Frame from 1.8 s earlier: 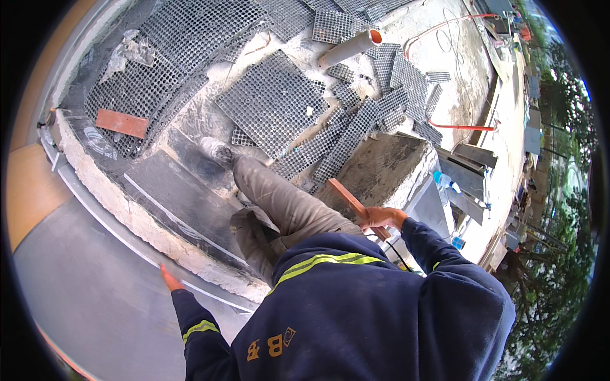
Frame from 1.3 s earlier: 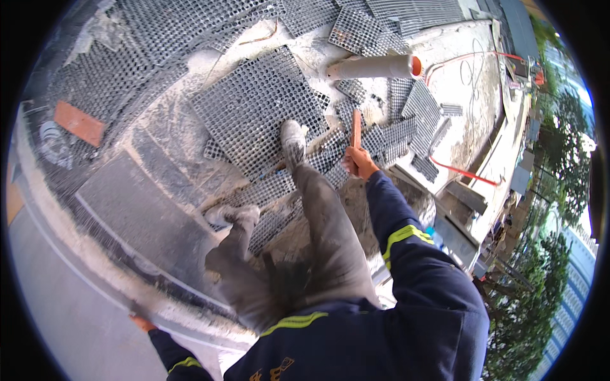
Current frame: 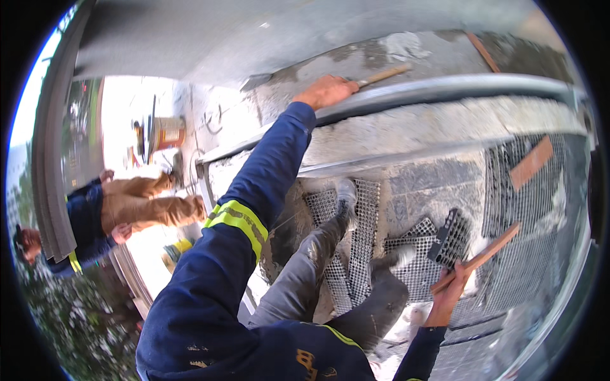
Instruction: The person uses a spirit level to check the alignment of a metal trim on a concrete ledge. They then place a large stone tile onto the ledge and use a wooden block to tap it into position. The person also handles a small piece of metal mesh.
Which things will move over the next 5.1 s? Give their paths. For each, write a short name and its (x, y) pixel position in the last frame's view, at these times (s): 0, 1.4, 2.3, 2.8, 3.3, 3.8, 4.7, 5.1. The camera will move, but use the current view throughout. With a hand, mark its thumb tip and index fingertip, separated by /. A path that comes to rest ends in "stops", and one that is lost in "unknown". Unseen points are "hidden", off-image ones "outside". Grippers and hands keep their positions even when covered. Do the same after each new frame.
long wooden stick: (476, 259) (299, 106) (326, 107) (329, 111) (326, 116) (317, 119) (286, 100) (272, 113)
small black grid mesh piece: hidden (274, 91) (270, 81) (270, 81) (270, 81) (270, 104) (252, 79) (252, 78)
gray stone tile offcut: (255, 82) (255, 82) (252, 85) (243, 88) (257, 95) (212, 101) stops
left hand: (356, 88)/(351, 89) (261, 94)/(262, 82) (254, 92)/(248, 90) (238, 91)/(244, 98) (254, 105)/(254, 104) (278, 104)/(259, 112) (247, 82)/(254, 82) (251, 81)/(253, 88)
right hand: (460, 263)/(464, 260) (319, 110)/(318, 101) (331, 108)/(325, 100) (334, 109)/(329, 103) (335, 110)/(328, 103) (327, 113)/(323, 104) (289, 111)/(298, 109) (267, 125)/(272, 129)

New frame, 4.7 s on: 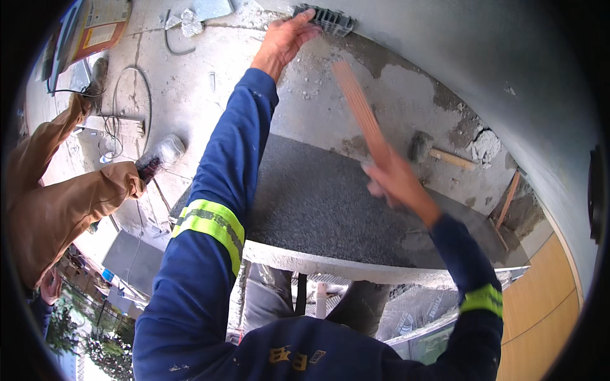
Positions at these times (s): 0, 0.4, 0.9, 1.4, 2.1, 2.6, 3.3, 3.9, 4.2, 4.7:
long wooden stick: (367, 124) (305, 82) (306, 81) (311, 83) (312, 86) (345, 87) (364, 93) (360, 97) (314, 96) (297, 87)
gray stone tile offcut: (213, 8) (213, 8) (213, 8) (231, 27) (258, 58) (292, 25) (305, 27) (310, 23) (322, 28) (343, 38)
small flat wooden shim: hidden hidden (308, 17) (255, 44) stops
left hand: (309, 14)/(310, 14) (311, 13)/(304, 24) (309, 10)/(305, 17) (226, 14)/(231, 6) (233, 60)/(236, 55) (269, 23)/(272, 13) (293, 30)/(292, 21) (317, 23)/(305, 18) (315, 26)/(305, 24) (317, 22)/(305, 23)
right hand: (371, 166)/(375, 157) (287, 99)/(290, 107) (288, 96)/(300, 95) (293, 96)/(307, 94) (295, 98)/(308, 96) (334, 101)/(342, 94) (360, 111)/(364, 103) (353, 116)/(360, 107) (304, 109)/(315, 111) (282, 95)/(293, 99)

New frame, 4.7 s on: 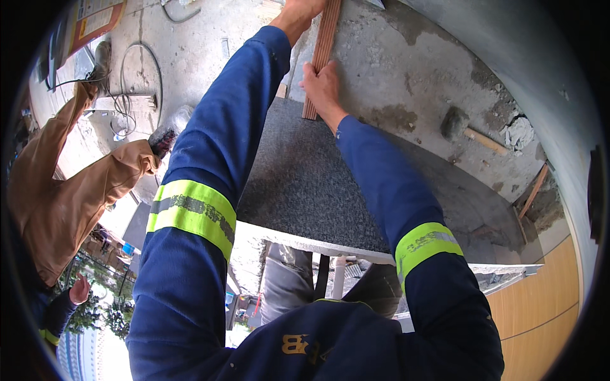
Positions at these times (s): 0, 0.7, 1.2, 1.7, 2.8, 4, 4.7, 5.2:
gray stone tile offcut: (374, 3) outside (378, 4) outside stops
left hand: outside outside outside outside (166, 216)/(166, 192) (225, 207)/(197, 172) (217, 201)/(186, 167) (216, 196)/(201, 168)
right hand: (305, 63)/(318, 67) (303, 60)/(310, 65) (304, 60)/(312, 64) (303, 64)/(321, 66) (312, 57)/(323, 61) (312, 59)/(326, 63) (318, 87)/(334, 83) (368, 285)/(366, 281)

